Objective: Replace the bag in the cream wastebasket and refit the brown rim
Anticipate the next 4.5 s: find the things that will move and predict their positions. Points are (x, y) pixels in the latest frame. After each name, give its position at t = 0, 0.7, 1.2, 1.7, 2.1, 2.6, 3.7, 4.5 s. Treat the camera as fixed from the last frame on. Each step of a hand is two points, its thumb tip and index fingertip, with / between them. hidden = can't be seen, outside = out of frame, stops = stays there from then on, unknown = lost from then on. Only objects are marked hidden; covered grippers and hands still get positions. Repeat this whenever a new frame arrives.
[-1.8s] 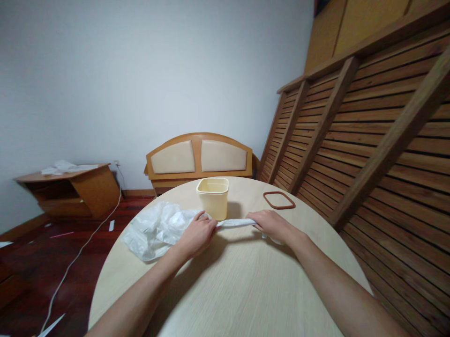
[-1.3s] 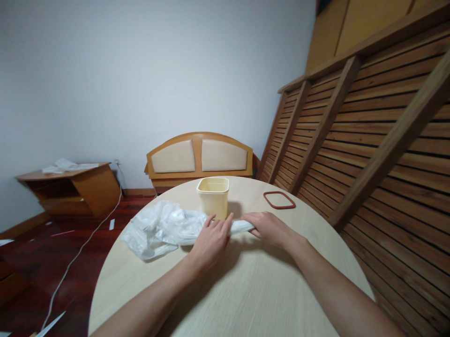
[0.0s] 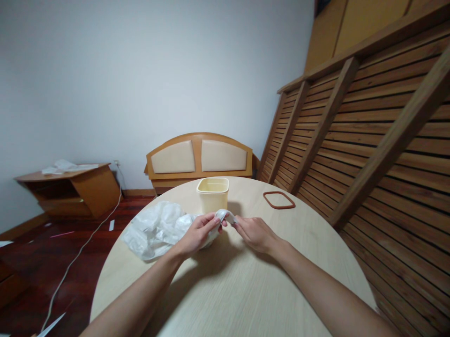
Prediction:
knotted white plastic bag: (198, 227) (196, 225) (197, 225) (197, 224) (197, 225) (196, 225) (201, 228) (213, 233)
left hand: (221, 217)/(225, 226) (219, 225)/(221, 230) (222, 227)/(223, 235) (221, 228)/(227, 235) (220, 226)/(225, 227) (220, 233)/(218, 229) (217, 229)/(223, 224) (225, 225)/(220, 220)
right hand: (234, 224)/(233, 227) (227, 235)/(224, 231) (227, 238)/(221, 239) (228, 238)/(222, 238) (228, 236)/(223, 235) (226, 238)/(222, 239) (231, 233)/(224, 232) (234, 230)/(227, 231)

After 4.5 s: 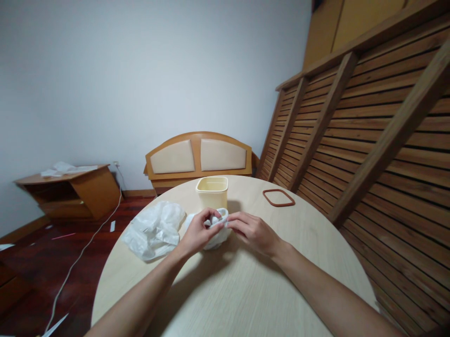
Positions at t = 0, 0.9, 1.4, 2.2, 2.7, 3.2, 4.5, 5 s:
knotted white plastic bag: (212, 231) (219, 231) (223, 236) (226, 238) (227, 240) (230, 239) (226, 235) (225, 232)
left hand: (224, 223)/(219, 218) (228, 229)/(226, 216) (229, 227)/(226, 218) (226, 229)/(228, 222) (225, 230)/(227, 219) (229, 232)/(230, 224) (222, 233)/(226, 235) (232, 230)/(227, 226)
right hand: (233, 228)/(226, 229) (228, 225)/(227, 216) (230, 227)/(227, 227) (227, 234)/(229, 227) (229, 235)/(228, 227) (232, 233)/(233, 226) (230, 230)/(227, 224) (229, 225)/(229, 222)

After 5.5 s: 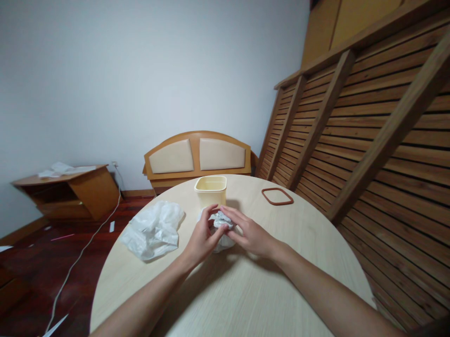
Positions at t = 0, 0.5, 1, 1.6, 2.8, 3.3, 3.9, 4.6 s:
left hand: (226, 224)/(219, 207) (222, 225)/(217, 211) (219, 222)/(218, 214) (213, 214)/(212, 218) (228, 244)/(217, 210) (215, 216)/(218, 219) (226, 246)/(215, 208) (223, 241)/(223, 217)
right hand: (226, 233)/(218, 208) (236, 219)/(227, 201) (231, 239)/(224, 205) (233, 227)/(236, 203) (238, 237)/(236, 201) (234, 234)/(233, 205) (237, 237)/(230, 212) (231, 232)/(221, 222)

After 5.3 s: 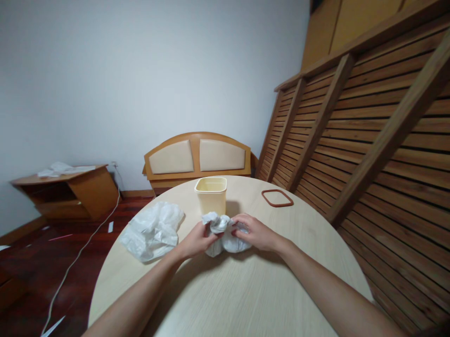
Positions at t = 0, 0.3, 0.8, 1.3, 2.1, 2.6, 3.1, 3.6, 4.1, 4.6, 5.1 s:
knotted white plastic bag: (226, 235) (226, 241) (225, 238) (220, 239) (251, 220) (290, 217) (304, 216) stops
loose translucent white plastic bag: (153, 232) (153, 232) (153, 232) (153, 232) (153, 232) (153, 232) (153, 232) (153, 232) (153, 232) (150, 232) (198, 252)
left hand: (224, 233)/(226, 225) (228, 246)/(228, 224) (229, 244)/(229, 228) (227, 254)/(229, 222) (222, 244)/(225, 223) (230, 255)/(233, 241) (230, 255)/(234, 242) (229, 255)/(233, 242) (224, 243)/(227, 237) (177, 214)/(170, 210) (213, 223)/(209, 222)
right hand: (233, 233)/(228, 229) (232, 234)/(231, 233) (233, 245)/(224, 226) (225, 247)/(215, 221) (247, 227)/(250, 209) (280, 211)/(287, 200) (285, 206)/(288, 197) (286, 207)/(290, 197) (248, 220)/(246, 210) (243, 229)/(240, 219) (243, 230)/(240, 219)

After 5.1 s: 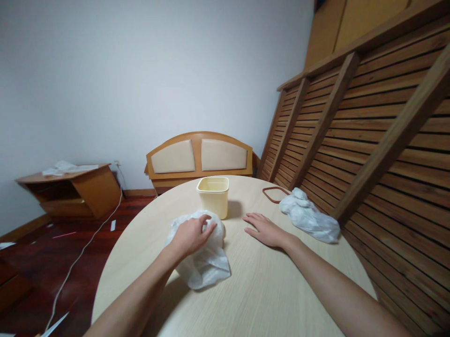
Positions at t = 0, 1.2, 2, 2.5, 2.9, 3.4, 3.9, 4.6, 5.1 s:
loose translucent white plastic bag: (201, 251) (243, 246) (236, 244) (233, 238) (234, 237) (232, 239) (235, 238) (234, 241) (240, 245)
left hand: (215, 223)/(212, 221) (221, 229)/(220, 222) (213, 216)/(210, 222) (207, 210)/(204, 217) (208, 212)/(205, 220) (207, 210)/(204, 216) (225, 236)/(228, 234) (209, 207)/(206, 208) (214, 217)/(214, 217)
right hand: (245, 229)/(243, 219) (248, 208)/(249, 210) (228, 262)/(221, 247) (263, 211)/(253, 210) (260, 215)/(254, 218) (251, 232)/(241, 216) (247, 229)/(244, 222) (245, 236)/(239, 216) (263, 201)/(259, 198)

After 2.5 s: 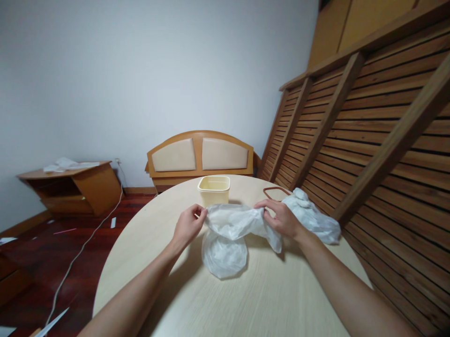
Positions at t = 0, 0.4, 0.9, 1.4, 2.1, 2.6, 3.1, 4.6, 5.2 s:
loose translucent white plastic bag: (234, 237) (235, 236) (232, 238) (236, 237) (235, 240) (240, 244) (237, 247) (225, 231) (228, 245)
left hand: (208, 209)/(205, 216) (209, 210)/(206, 219) (208, 209)/(204, 215) (226, 236)/(229, 233) (210, 206)/(207, 206) (215, 216)/(215, 215) (215, 227)/(223, 223) (192, 203)/(196, 213) (210, 226)/(209, 218)
right hand: (264, 211)/(254, 209) (261, 215)/(255, 218) (251, 231)/(241, 215) (248, 229)/(245, 221) (246, 235)/(240, 215) (264, 201)/(260, 198) (247, 220)/(242, 227) (262, 201)/(259, 201) (253, 222)/(247, 221)

